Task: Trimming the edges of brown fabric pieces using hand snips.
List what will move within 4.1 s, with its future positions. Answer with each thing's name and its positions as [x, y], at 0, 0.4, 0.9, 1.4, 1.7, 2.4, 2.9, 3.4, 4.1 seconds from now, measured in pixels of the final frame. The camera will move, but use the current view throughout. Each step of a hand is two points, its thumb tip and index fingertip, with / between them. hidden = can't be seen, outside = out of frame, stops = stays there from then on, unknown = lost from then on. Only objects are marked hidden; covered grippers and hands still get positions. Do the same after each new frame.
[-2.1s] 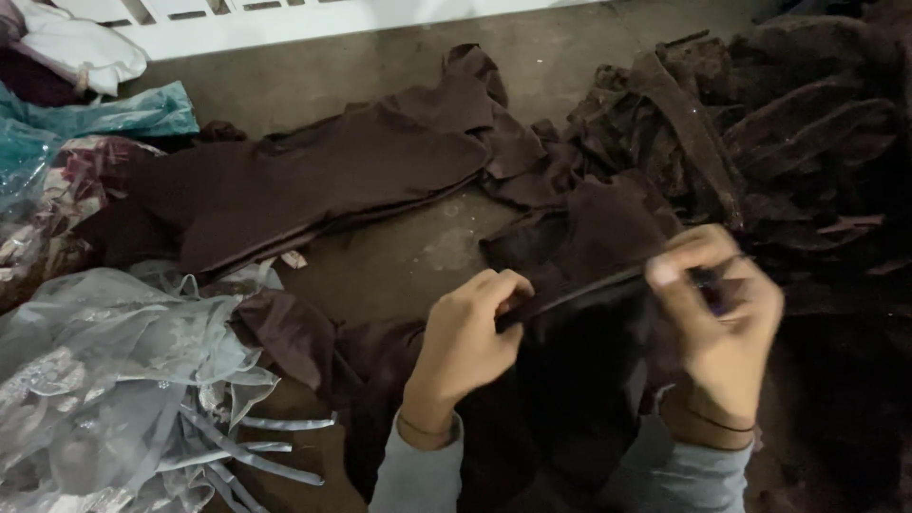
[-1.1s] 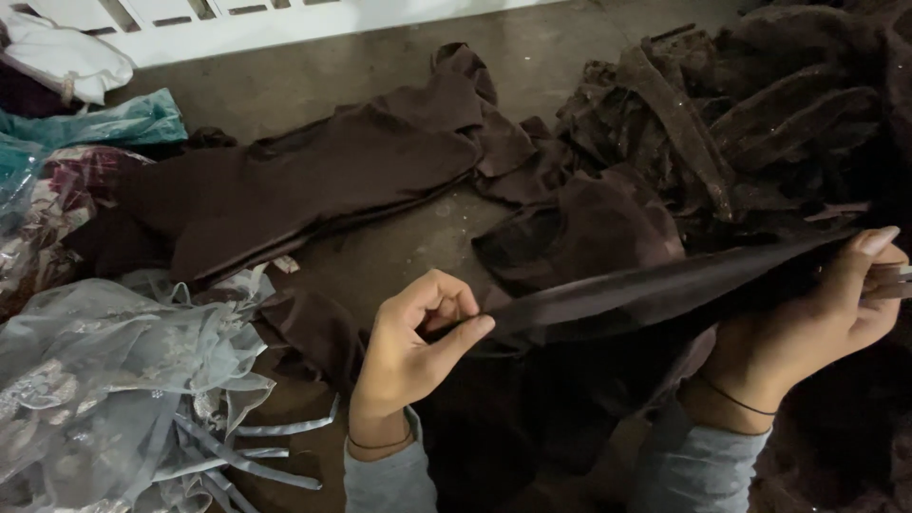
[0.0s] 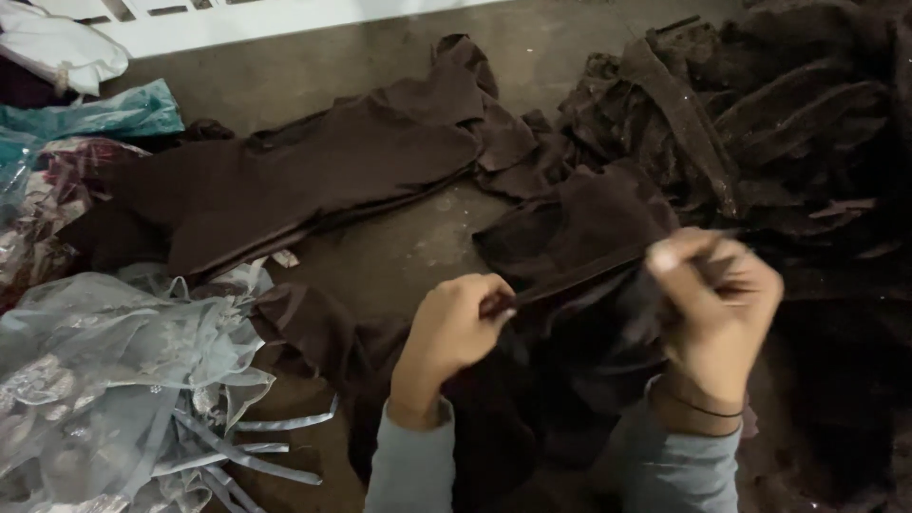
dark brown satin fabric piece: [563, 356] [587, 335] [588, 341] [590, 357] [580, 357] [546, 363] [543, 375] [549, 382] [554, 383]
metal hand snips with blue handle: [715, 282] [831, 253] [817, 254] [753, 265] [757, 264] [672, 263] [622, 320] [610, 328] [608, 327]
left hand: [511, 311]/[511, 309] [481, 326]/[457, 324] [475, 319]/[451, 325] [565, 344]/[546, 318] [542, 317]/[547, 313] [516, 307]/[520, 296] [528, 320]/[539, 297] [539, 330]/[549, 298] [540, 327]/[552, 301]
right hand: [652, 255]/[657, 261] [783, 219]/[779, 245] [762, 224]/[762, 242] [696, 235]/[702, 245] [694, 236]/[701, 247] [666, 277]/[650, 223] [590, 340]/[605, 293] [590, 347]/[596, 311] [590, 347]/[595, 312]

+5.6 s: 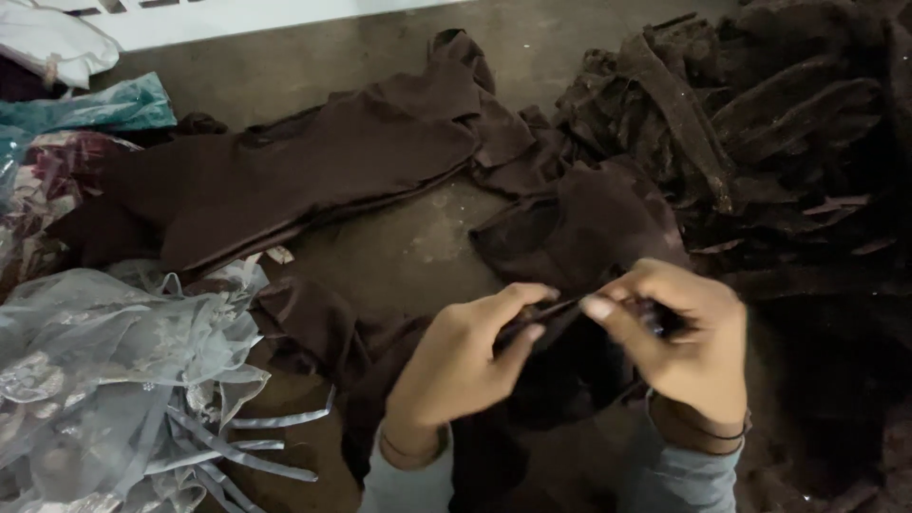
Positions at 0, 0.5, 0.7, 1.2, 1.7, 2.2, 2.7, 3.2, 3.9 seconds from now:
dark brown satin fabric piece: [556, 370] [565, 352] [561, 349] [533, 359] [534, 370] stops
metal hand snips with blue handle: [648, 311] [825, 279] [824, 277] [674, 235] [585, 301] [578, 302] [580, 301] [584, 297] [586, 307]
left hand: [527, 326]/[543, 289] [454, 373]/[421, 348] [451, 341]/[420, 338] [491, 297]/[458, 319] [518, 305]/[480, 322] [520, 314]/[483, 329] [524, 317]/[490, 330] [522, 313]/[489, 329] [489, 297]/[468, 319]
right hand: [589, 297]/[610, 309] [775, 232]/[783, 252] [772, 232]/[778, 251] [671, 246]/[685, 188] [560, 313]/[580, 286] [567, 306]/[576, 298] [570, 304]/[576, 292] [577, 298]/[584, 288] [564, 314]/[585, 296]

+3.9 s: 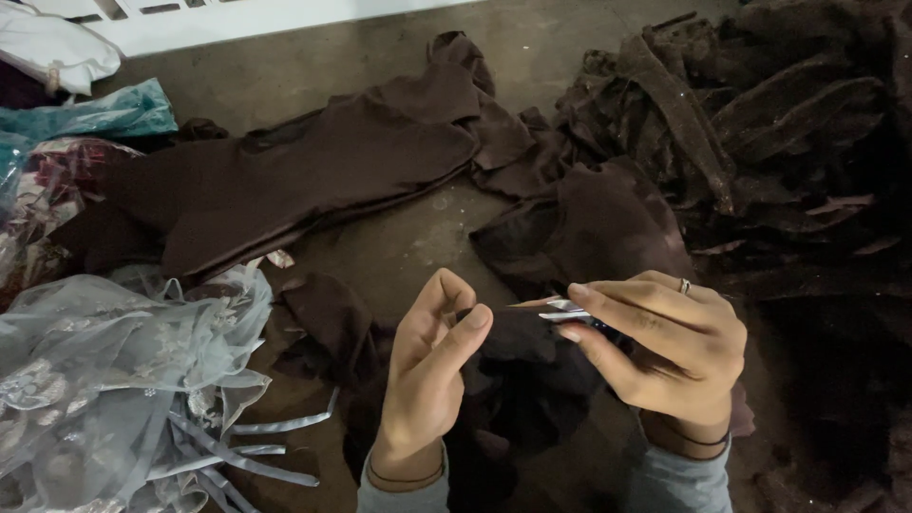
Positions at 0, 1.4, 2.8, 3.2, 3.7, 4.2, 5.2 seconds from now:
dark brown satin fabric piece: [527, 378] [522, 371] [535, 355] [531, 354] [542, 374] [532, 386] [539, 392]
metal hand snips with blue handle: [581, 315] [673, 279] [654, 292] [653, 293] [651, 287] [639, 299] [602, 333]
left hand: [483, 306]/[463, 328] [449, 284]/[441, 316] [492, 313]/[426, 331] [484, 316]/[418, 335] [544, 325]/[551, 321] [538, 330]/[551, 335] [542, 332]/[566, 318]
right hand: [559, 322]/[580, 304] [630, 273]/[659, 243] [619, 295]/[615, 291] [616, 294]/[610, 288] [612, 270]/[606, 278] [611, 310]/[611, 242] [572, 351]/[589, 319]

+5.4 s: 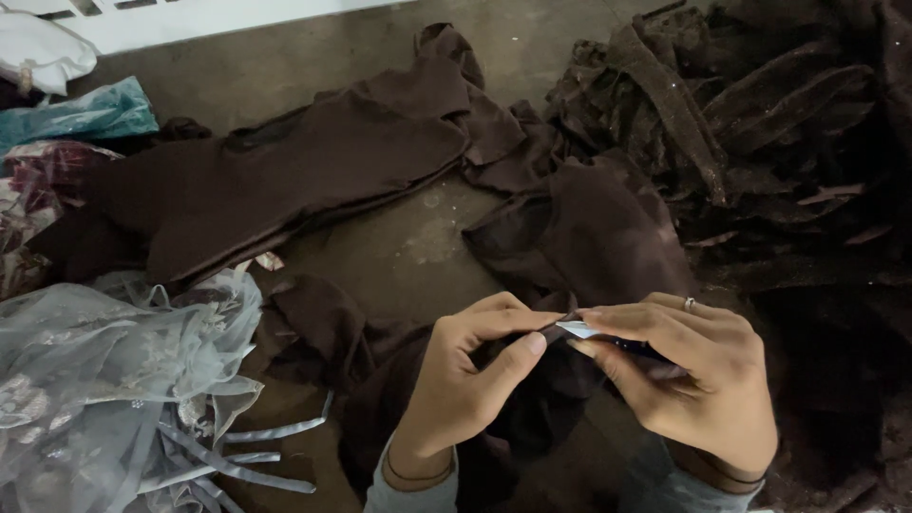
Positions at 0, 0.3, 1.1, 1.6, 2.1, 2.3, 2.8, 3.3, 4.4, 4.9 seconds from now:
dark brown satin fabric piece: [539, 399] [533, 407] [495, 413] [500, 369] [490, 375] [499, 376] [504, 370] [506, 371] [503, 404] [504, 406]
metal hand snips with blue handle: [601, 335] [610, 334] [560, 345] [570, 427] [591, 400] [585, 441] [554, 429] [549, 421] hidden [765, 410]
left hand: [543, 337]/[566, 320] [534, 330]/[559, 330] [503, 359]/[509, 362] [519, 405]/[527, 401] [492, 420]/[494, 431] [490, 425]/[495, 428] [504, 421]/[515, 416] [510, 420]/[521, 412] [382, 430]/[377, 424] [405, 414]/[406, 424]
right hand: [576, 351]/[588, 323] [579, 346]/[586, 316] [533, 346]/[540, 323] [537, 436]/[535, 413] [589, 413]/[578, 361] [576, 451]/[582, 403] [548, 436]/[551, 412] [564, 418]/[554, 414] [746, 362]/[743, 358] [759, 365]/[760, 358]

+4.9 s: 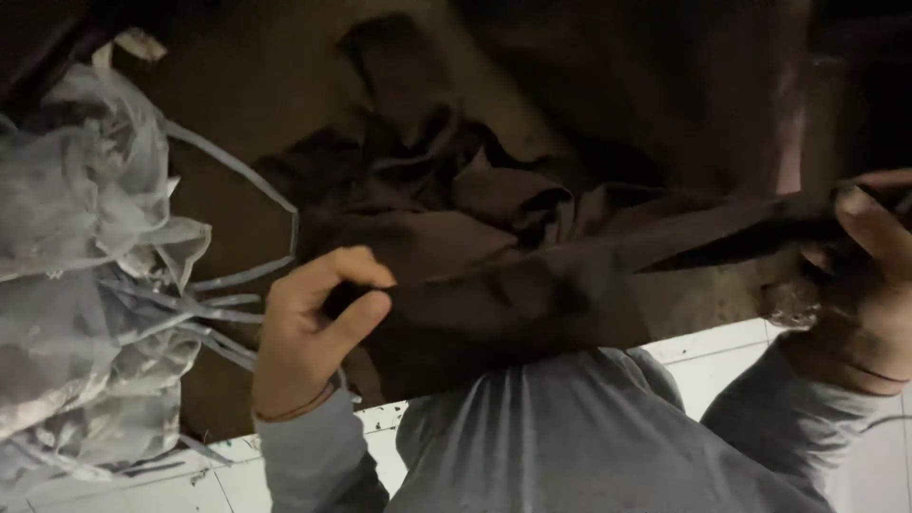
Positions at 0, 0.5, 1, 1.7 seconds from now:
metal hand snips with blue handle: [834, 249] [821, 268] [859, 226] [861, 198]
left hand: [386, 296]/[390, 299] [393, 272]/[373, 274] [389, 247]/[365, 261] [414, 268]/[399, 249]
right hand: [857, 196]/[859, 185] [830, 206]/[845, 208] [804, 206]/[812, 204] [809, 177]/[816, 183]

